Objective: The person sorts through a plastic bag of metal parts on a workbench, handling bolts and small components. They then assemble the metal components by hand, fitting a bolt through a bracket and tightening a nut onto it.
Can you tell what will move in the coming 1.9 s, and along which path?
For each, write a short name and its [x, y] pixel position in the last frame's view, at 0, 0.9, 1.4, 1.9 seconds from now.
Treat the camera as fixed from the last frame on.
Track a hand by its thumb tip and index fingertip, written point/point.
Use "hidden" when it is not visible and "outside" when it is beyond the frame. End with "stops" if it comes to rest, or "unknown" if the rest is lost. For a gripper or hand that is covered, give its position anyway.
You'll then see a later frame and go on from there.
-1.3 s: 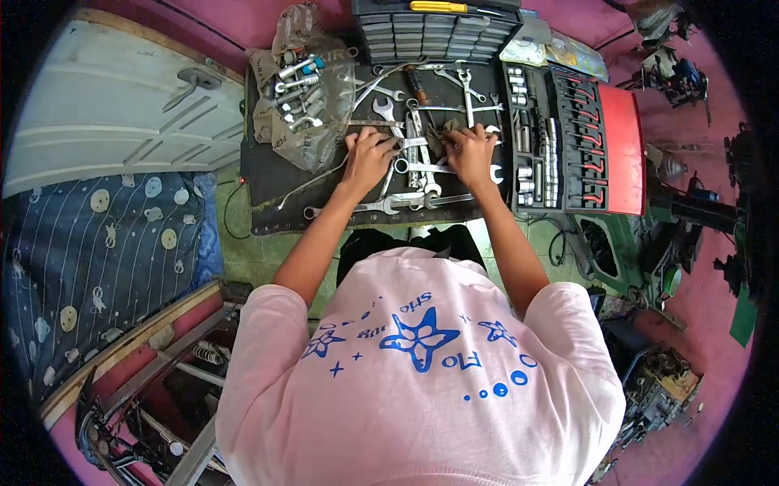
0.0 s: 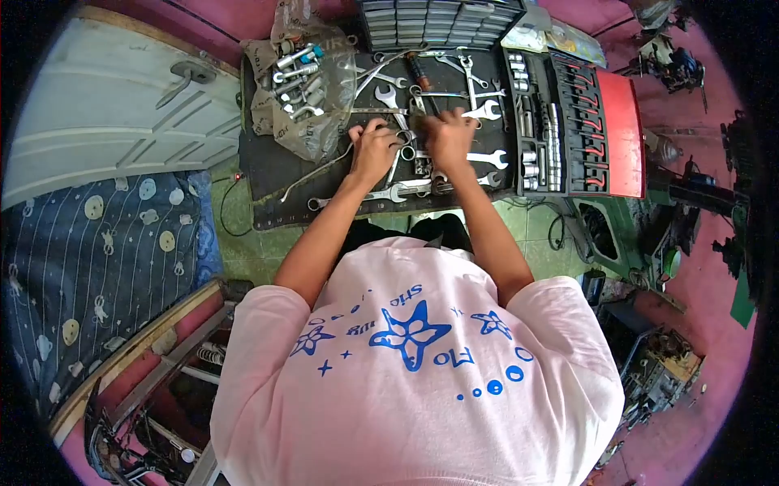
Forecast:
small dark rag: [422, 125] [464, 113] [449, 122] [422, 132]
right hand: [431, 130]/[426, 122] [472, 120]/[467, 112] [457, 139]/[452, 126] [430, 142]/[428, 131]

